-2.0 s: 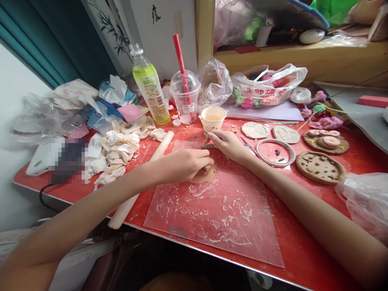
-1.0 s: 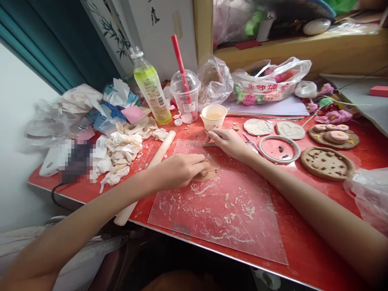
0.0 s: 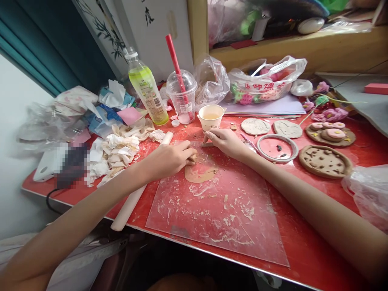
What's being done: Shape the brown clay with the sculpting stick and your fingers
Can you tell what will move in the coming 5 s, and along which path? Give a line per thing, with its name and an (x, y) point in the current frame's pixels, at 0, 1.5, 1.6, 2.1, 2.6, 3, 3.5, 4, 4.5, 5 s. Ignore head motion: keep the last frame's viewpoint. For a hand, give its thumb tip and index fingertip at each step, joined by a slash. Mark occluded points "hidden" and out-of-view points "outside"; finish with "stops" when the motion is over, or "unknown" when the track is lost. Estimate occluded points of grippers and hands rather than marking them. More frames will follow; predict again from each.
brown clay lump: (192, 160) (216, 166) (204, 167) (205, 159) (209, 163) (209, 162) (207, 160) (205, 162) (204, 164) (208, 161)
left hand: (194, 160)/(193, 158) (218, 169)/(208, 165) (206, 168)/(197, 165) (209, 161)/(199, 155) (211, 168)/(202, 162) (212, 164)/(202, 159) (212, 162)/(199, 156) (210, 164)/(197, 160) (209, 167)/(196, 163) (213, 161)/(201, 160)

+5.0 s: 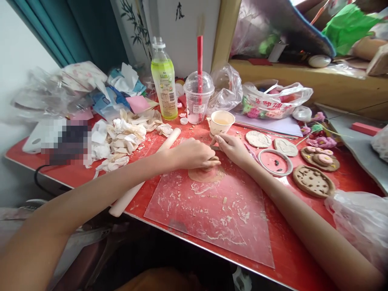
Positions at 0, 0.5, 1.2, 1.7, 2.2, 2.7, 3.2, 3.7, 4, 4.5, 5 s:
brown clay lump: (212, 162) (213, 163) (207, 167) (211, 156) (213, 161) (220, 164) (221, 161) (208, 163) (201, 164) (202, 168) (203, 171)
left hand: (218, 163)/(205, 161) (211, 158)/(209, 164) (208, 176)/(206, 166) (214, 172)/(210, 155) (216, 169)/(220, 157) (217, 169)/(221, 161) (216, 163)/(223, 160) (218, 165)/(222, 161) (200, 163)/(207, 161) (198, 166)/(207, 164) (198, 168)/(207, 168)

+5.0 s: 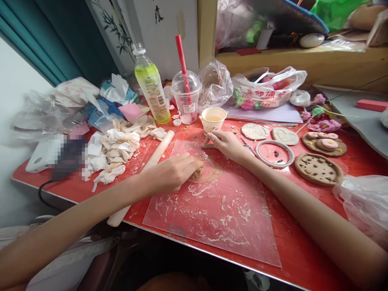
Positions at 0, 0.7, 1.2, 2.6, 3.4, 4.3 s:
brown clay lump: (198, 171) (217, 172) hidden (207, 165) (202, 163) (198, 160)
left hand: (192, 169)/(202, 168) (214, 172)/(217, 171) (215, 172)/(216, 173) (201, 160)/(218, 156) (199, 171)/(211, 151) (192, 157)/(199, 153)

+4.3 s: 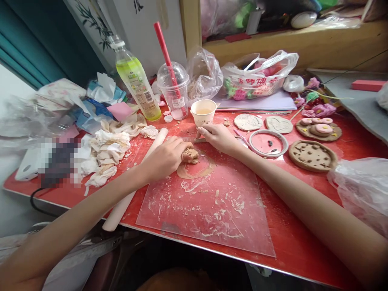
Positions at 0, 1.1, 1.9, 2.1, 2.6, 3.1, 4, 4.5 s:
brown clay lump: (190, 155) (187, 169) (207, 160) (194, 163) (197, 169) (203, 171) (195, 170) (194, 166)
left hand: (183, 153)/(190, 148) (180, 166)/(182, 165) (203, 159)/(200, 159) (188, 163)/(187, 162) (194, 168)/(193, 167) (198, 169)/(197, 167) (190, 167)/(190, 166) (192, 162)/(191, 162)

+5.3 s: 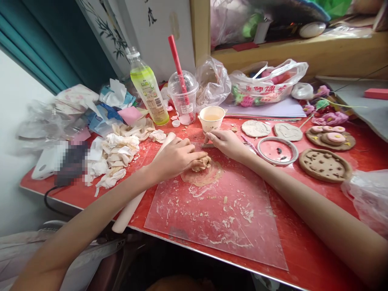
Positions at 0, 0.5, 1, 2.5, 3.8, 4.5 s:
brown clay lump: (201, 163) (204, 172) hidden (197, 168) (187, 163) (191, 162)
left hand: (199, 162)/(205, 155) (207, 166)/(204, 163) (208, 164)/(205, 166) (201, 161)/(199, 160) (180, 163)/(187, 159) (193, 171)/(194, 155)

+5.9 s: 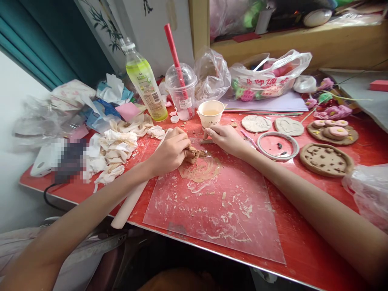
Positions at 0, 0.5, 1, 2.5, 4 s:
left hand: (192, 148)/(187, 154) (195, 166)/(198, 152) (199, 150)/(195, 154) (189, 162)/(193, 143) (191, 153)/(190, 156)

